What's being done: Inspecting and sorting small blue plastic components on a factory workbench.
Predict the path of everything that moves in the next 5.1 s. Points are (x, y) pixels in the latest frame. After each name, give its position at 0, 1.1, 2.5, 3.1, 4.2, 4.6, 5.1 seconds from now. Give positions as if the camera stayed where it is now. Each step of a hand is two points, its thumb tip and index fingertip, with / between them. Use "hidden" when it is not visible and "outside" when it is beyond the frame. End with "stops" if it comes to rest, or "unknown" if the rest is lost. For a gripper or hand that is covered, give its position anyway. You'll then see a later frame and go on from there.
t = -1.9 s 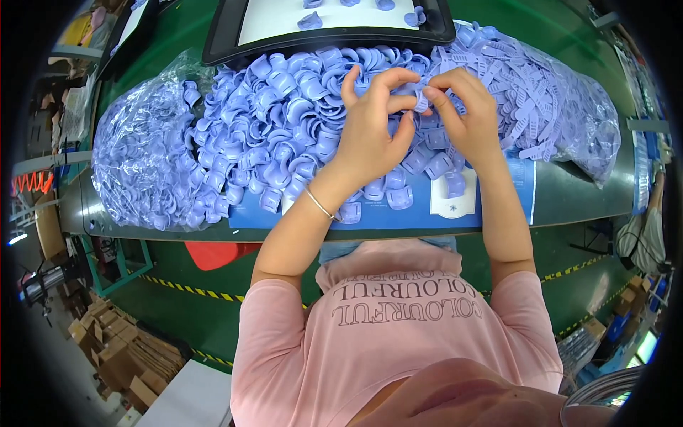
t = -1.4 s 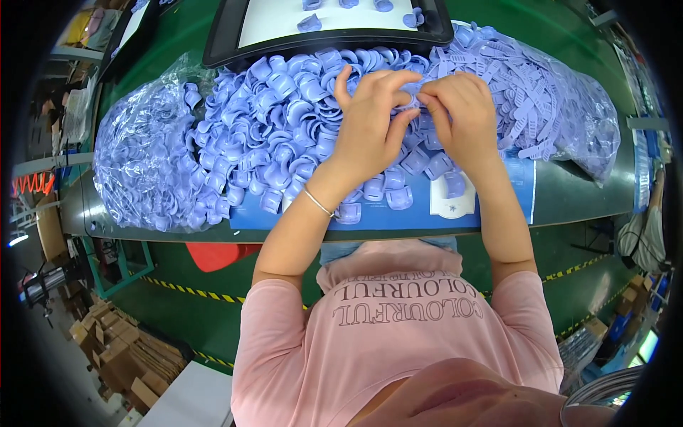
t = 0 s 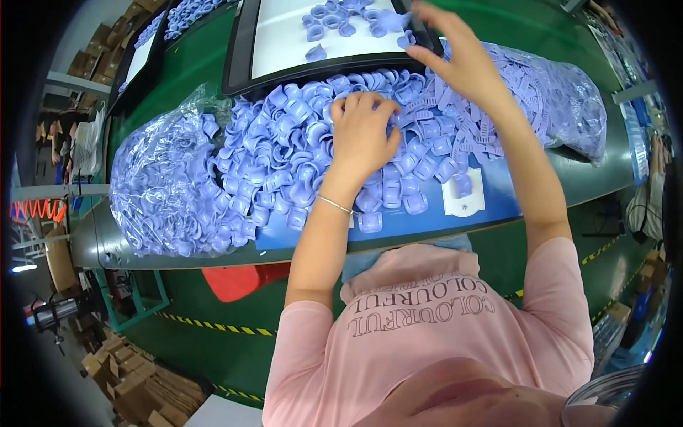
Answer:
curved blue plastic shell: hidden (394, 122) (409, 113) (406, 117) (419, 125) (415, 112) (415, 106)
slotted blue plastic strap: hidden (434, 93) (425, 116) (412, 112) (423, 108) (420, 100) (418, 96)
left hand: (392, 128)/(396, 113) (403, 112)/(396, 102) (410, 123)/(409, 110) (404, 118)/(399, 113) (423, 132)/(420, 115) (414, 124)/(411, 109) (412, 121)/(409, 106)
right hand: (420, 43)/(426, 19) (445, 97)/(443, 91) (422, 111)/(419, 122) (414, 124)/(410, 106) (426, 110)/(426, 102) (428, 112)/(433, 96) (421, 116)/(422, 103)

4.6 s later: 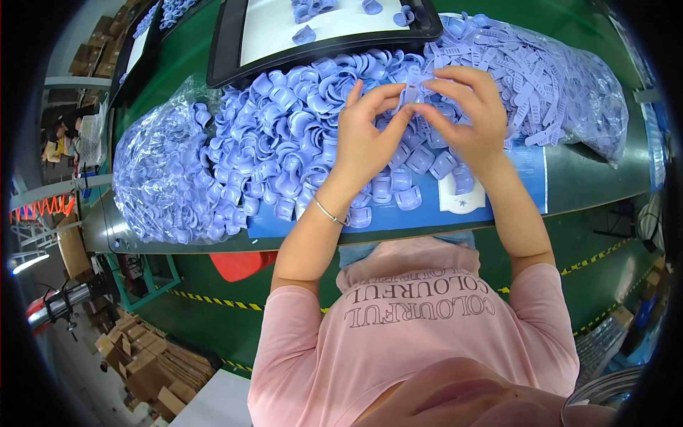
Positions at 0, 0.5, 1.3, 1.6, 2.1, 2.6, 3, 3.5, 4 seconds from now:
curved blue plastic shell: (411, 98) (412, 91) (404, 94) (407, 94) (425, 117) (415, 106) (415, 106) (417, 106) (403, 102)
slotted blue plastic strap: (416, 84) (415, 79) (409, 89) (412, 88) (433, 85) (419, 95) (415, 96) (422, 101) (412, 99)
left hand: (410, 110)/(407, 93) (408, 107)/(405, 90) (404, 107)/(404, 82) (409, 110)/(406, 81) (425, 125)/(428, 102) (408, 108)/(414, 106) (410, 111)/(392, 79) (416, 121)/(404, 81) (409, 116)/(401, 89)
right hand: (425, 98)/(430, 80) (418, 102)/(418, 87) (420, 105)/(417, 94) (426, 99)/(421, 87) (436, 87)/(434, 81) (423, 101)/(425, 96) (422, 102)/(425, 94) (424, 93)/(431, 90) (425, 99)/(424, 93)

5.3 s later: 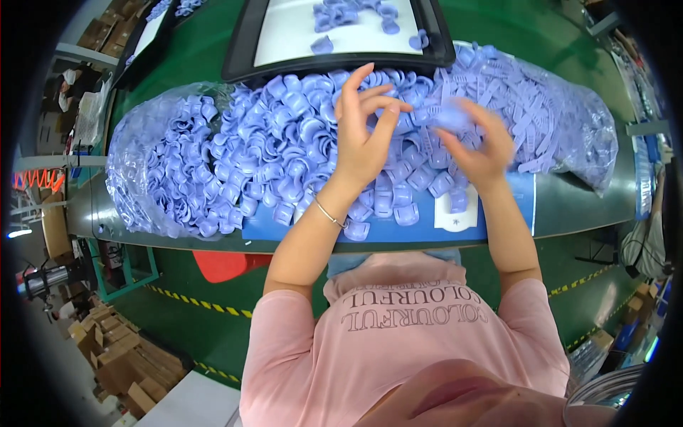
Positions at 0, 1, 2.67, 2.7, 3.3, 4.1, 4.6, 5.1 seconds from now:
slotted blue plastic strap: hidden (467, 94) (429, 129) (430, 129) (428, 131) (422, 108) (423, 111) (425, 114)
left hand: (400, 112)/(375, 68) (397, 118)/(395, 113) (408, 119)/(410, 105) (409, 120)/(410, 106) (413, 125)/(415, 110) (416, 121)/(416, 118) (410, 118)/(407, 114) (414, 121)/(406, 87)
right hand: (440, 130)/(460, 99) (458, 91)/(462, 87) (427, 114)/(427, 100) (426, 114)/(429, 98) (428, 117)/(432, 104) (428, 122)/(423, 100) (417, 132)/(418, 116) (424, 122)/(427, 113)

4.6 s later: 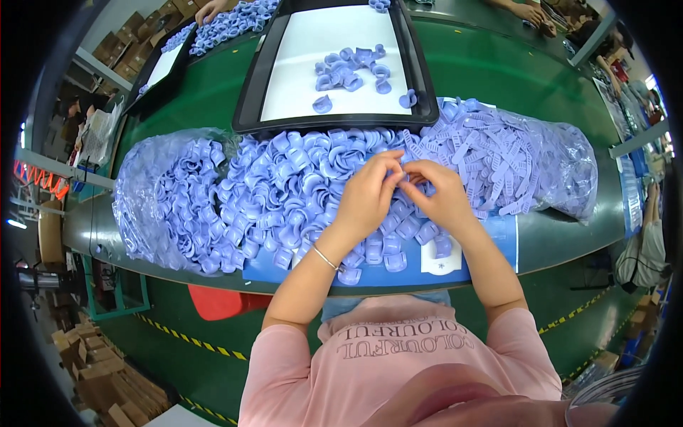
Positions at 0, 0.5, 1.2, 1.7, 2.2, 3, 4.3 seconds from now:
left hand: (397, 174)/(395, 170) (401, 176)/(394, 145) (395, 182)/(408, 153) (403, 182)/(403, 164) (399, 192)/(397, 175) (399, 182)/(398, 163) (397, 180)/(402, 161)
right hand: (403, 185)/(404, 171) (410, 177)/(413, 168) (416, 171)/(418, 165) (412, 165)/(418, 159) (405, 182)/(411, 175) (449, 183)/(447, 151) (411, 183)/(411, 176)

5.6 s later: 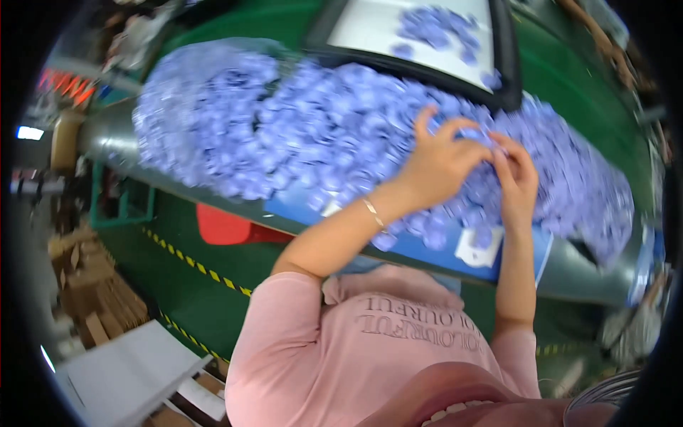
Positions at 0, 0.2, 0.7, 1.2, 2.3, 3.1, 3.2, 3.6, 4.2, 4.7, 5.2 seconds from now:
slotted blue plastic strap: (494, 150) (497, 151) (494, 167) (490, 154) (486, 159) hidden hidden hidden hidden hidden hidden
slotted blue plastic strap: hidden hidden hidden hidden hidden hidden hidden (498, 134) (495, 159) (495, 151) (493, 178)
left hand: (474, 163)/(481, 159) (475, 162)/(485, 142) (477, 172)/(488, 165) (475, 169)/(493, 139) (483, 172)/(489, 138) (458, 180)/(467, 168) (460, 182)/(467, 167) (453, 179)/(459, 161) (470, 162)/(466, 145) (471, 160)/(476, 148) (470, 152)/(471, 136)
right hand: (496, 156)/(492, 147) (494, 155)/(495, 146) (495, 166)/(495, 161) (491, 159)/(495, 154) (492, 163)/(492, 158) (505, 124)/(507, 115) (499, 137)/(507, 128) (506, 141)/(507, 136) (480, 161)/(480, 151) (489, 151)/(482, 157) (494, 149)/(474, 162)

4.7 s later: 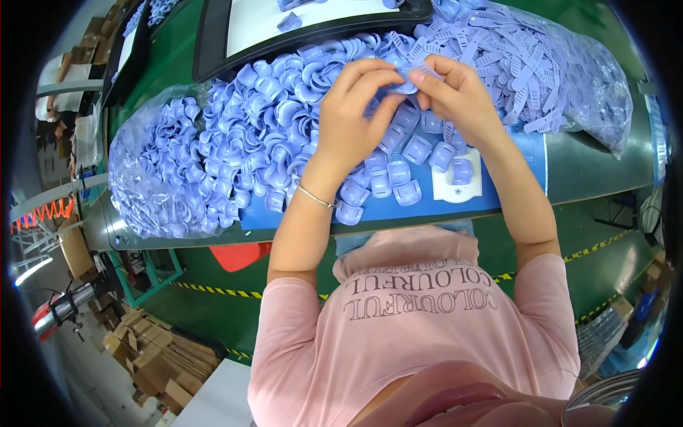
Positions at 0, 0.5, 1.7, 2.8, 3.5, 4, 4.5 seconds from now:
curved blue plastic shell: (403, 84) (392, 75) (399, 82) (415, 91) (395, 73) (396, 79) (397, 80)
slotted blue plastic strap: (424, 70) (435, 101) (404, 75) (425, 70) (402, 62) (402, 64) (406, 71)
left hand: (400, 94)/(395, 79) (394, 86)/(390, 69) (395, 89)/(391, 84) (412, 105)/(405, 79) (399, 91)/(388, 69) stops
right hand: (415, 75)/(414, 84) (419, 70)/(405, 94) (402, 88)/(399, 71) (422, 72)/(432, 66) (410, 89)/(409, 79) (412, 86)/(411, 73) (414, 84)/(410, 68)

